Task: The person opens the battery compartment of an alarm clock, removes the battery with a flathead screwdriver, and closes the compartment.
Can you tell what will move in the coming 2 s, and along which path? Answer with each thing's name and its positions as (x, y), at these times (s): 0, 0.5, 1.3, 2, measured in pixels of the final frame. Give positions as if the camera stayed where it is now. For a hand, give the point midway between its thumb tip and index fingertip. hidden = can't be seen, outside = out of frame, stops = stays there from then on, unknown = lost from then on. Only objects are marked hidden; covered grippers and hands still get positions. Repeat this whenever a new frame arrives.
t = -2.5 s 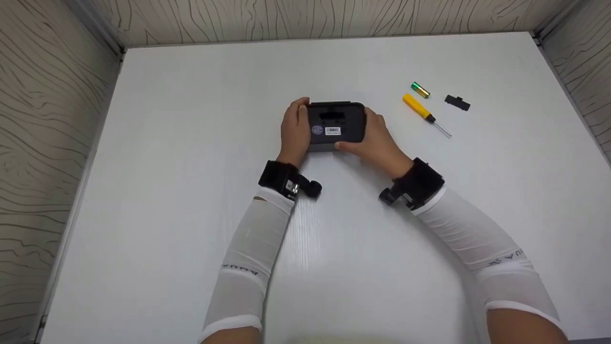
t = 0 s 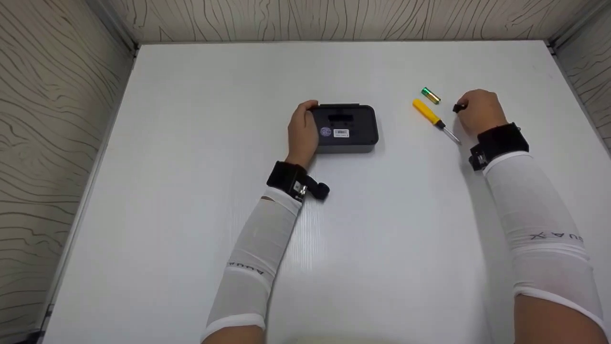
black battery compartment cover: hidden (464, 107) (459, 106) (409, 95)

